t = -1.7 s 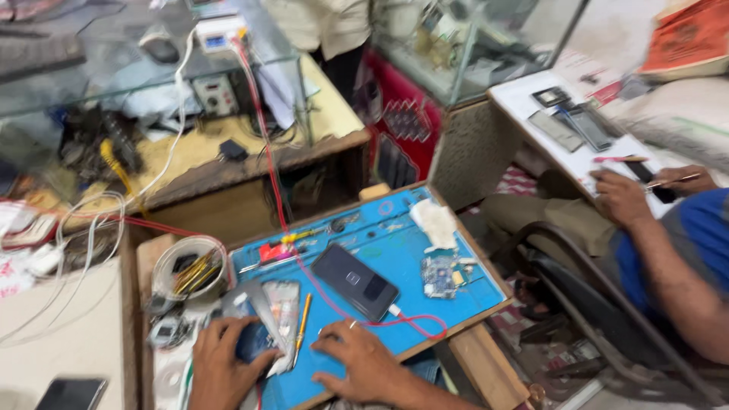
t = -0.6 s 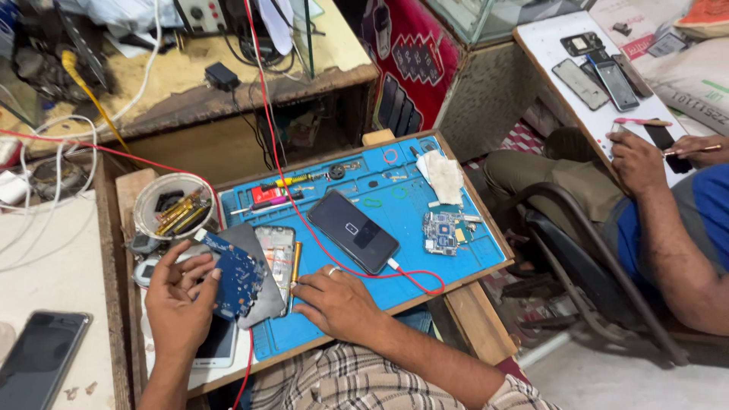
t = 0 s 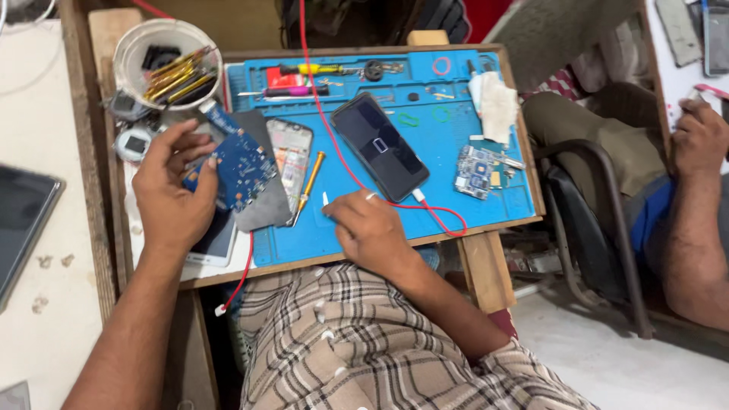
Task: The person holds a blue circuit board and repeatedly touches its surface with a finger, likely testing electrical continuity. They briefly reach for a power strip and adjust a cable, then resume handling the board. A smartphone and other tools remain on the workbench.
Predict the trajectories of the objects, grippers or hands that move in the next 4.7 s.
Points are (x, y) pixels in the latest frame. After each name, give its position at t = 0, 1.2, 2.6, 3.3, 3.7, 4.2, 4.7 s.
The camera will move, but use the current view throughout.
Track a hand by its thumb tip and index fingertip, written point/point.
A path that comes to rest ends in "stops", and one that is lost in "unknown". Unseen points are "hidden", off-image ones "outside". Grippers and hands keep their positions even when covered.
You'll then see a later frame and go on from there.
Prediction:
blue circuit board: (236, 166) (249, 168) (240, 174) (241, 179) (249, 176) stops
left hand: (211, 162)/(192, 124) (218, 159)/(207, 131) (222, 173)/(208, 143) (239, 185)/(220, 147) (251, 190)/(230, 154) (253, 195)/(240, 163) (251, 193)/(239, 163)
right hand: (339, 223)/(325, 212) (325, 221)/(315, 206) (317, 228)/(313, 221) (315, 239)/(310, 232) stops

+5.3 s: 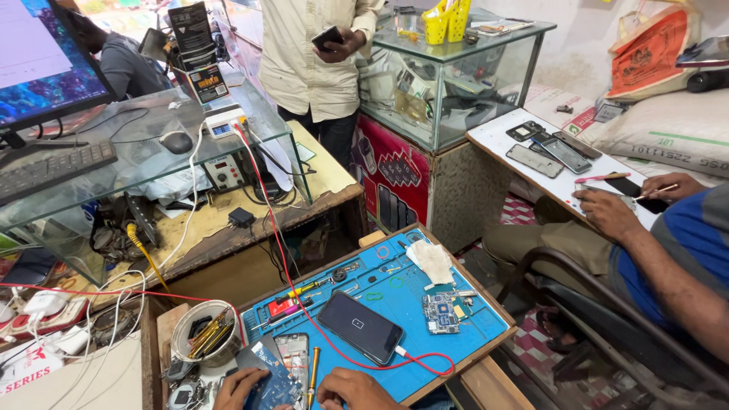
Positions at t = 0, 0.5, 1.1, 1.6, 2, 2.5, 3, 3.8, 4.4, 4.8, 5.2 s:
right hand: (323, 408)/(326, 400) (329, 406)/(321, 401) (325, 405)/(320, 400) (324, 404)/(319, 398) (327, 405)/(326, 393) (405, 306)/(384, 307) (313, 173)/(279, 184) (380, 115)/(360, 112) (363, 335)/(358, 305) (372, 322)/(368, 294) (373, 322)/(370, 295)

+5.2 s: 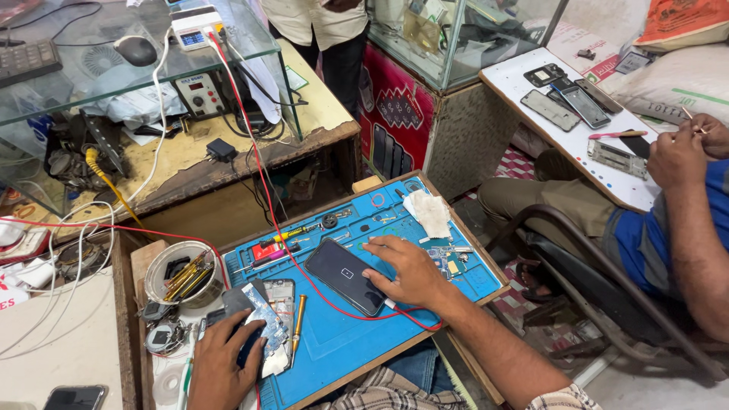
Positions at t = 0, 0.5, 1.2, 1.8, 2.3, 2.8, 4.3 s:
left hand: (261, 342)/(261, 321) (263, 340)/(262, 320) (261, 341)/(260, 322) (262, 343)/(262, 324) (260, 343)/(261, 326) (262, 344)/(258, 324) (249, 330)/(241, 310)
right hand: (368, 275)/(366, 247) (370, 268)/(370, 240) (419, 224)/(391, 218) (413, 224)/(390, 218) (378, 262)/(379, 238) (377, 264)/(376, 248) (315, 355)/(312, 343)

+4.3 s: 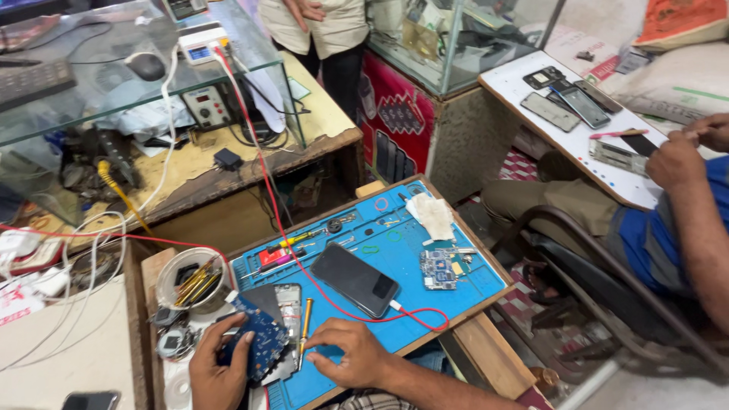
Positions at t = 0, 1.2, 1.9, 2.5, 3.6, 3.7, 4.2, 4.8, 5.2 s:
blue circuit board: (260, 339) (289, 349) (286, 339) (277, 356) (293, 353) (293, 352) (293, 353) (295, 351) (295, 358)
left hand: (246, 339)/(238, 320) (273, 343)/(268, 318) (273, 335)/(267, 316) (277, 346)/(268, 326) (295, 353)/(292, 338) (295, 354)/(292, 340) (297, 353)/(293, 338) (299, 354)/(288, 336) (301, 358)/(296, 339)
right hand: (313, 362)/(309, 350) (317, 335)/(315, 338) (381, 258)/(372, 249) (296, 290)/(291, 279) (326, 336)/(319, 333) (326, 337)/(319, 336) (327, 341)/(319, 340) (332, 336)/(322, 337) (330, 344)/(320, 344)

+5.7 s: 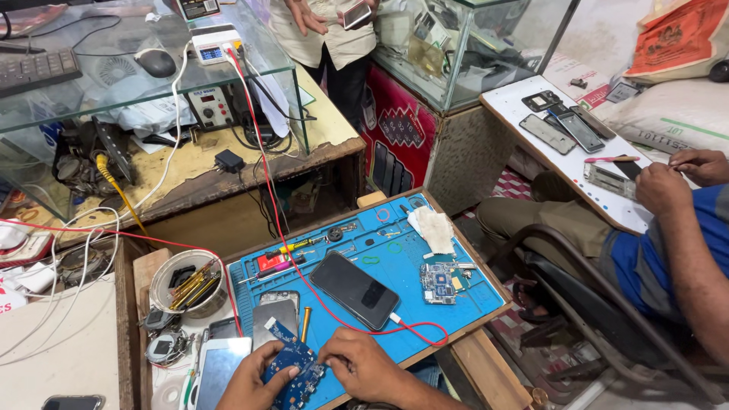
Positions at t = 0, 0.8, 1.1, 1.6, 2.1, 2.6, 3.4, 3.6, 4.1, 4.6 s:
blue circuit board: (294, 369) (292, 370) (291, 374) (293, 374) (292, 359) (291, 378) (269, 380) (301, 364) (282, 358) (295, 364)
left hand: (294, 368)/(294, 352) (293, 369)/(293, 353) (292, 370)/(289, 351) (298, 369)/(294, 350) (292, 366)/(289, 349) (288, 364)/(282, 343) (283, 372)/(275, 347) (299, 364)/(290, 343) (289, 362)/(280, 340) (298, 359)/(286, 335)
right hand: (331, 360)/(321, 359) (330, 362)/(320, 362) (331, 362)/(321, 362) (338, 349)/(328, 340) (405, 301)/(400, 311) (394, 315)/(388, 318) (459, 248)/(456, 250) (412, 320)/(408, 324) (422, 331)/(427, 339) (402, 253)/(404, 251)

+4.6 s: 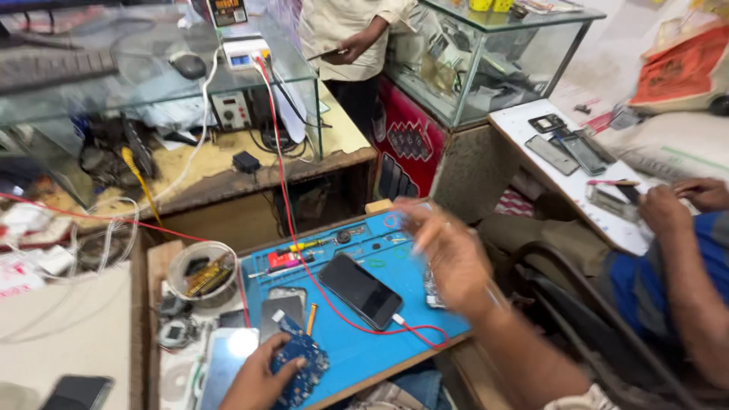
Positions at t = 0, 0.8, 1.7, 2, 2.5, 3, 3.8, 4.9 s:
left hand: (303, 358)/(292, 335) (300, 362)/(291, 345) (303, 359)/(297, 349) (298, 358)/(288, 345) (303, 366)/(302, 351) (302, 364)/(301, 351) (308, 368)/(301, 356) (309, 370)/(300, 361)
right hand: (415, 251)/(417, 249) (345, 347)/(336, 338) (341, 349)/(336, 349) (340, 348)/(332, 340) (341, 348)/(334, 344) (341, 348)/(335, 347) (341, 348)/(332, 341) (342, 352)/(335, 350)

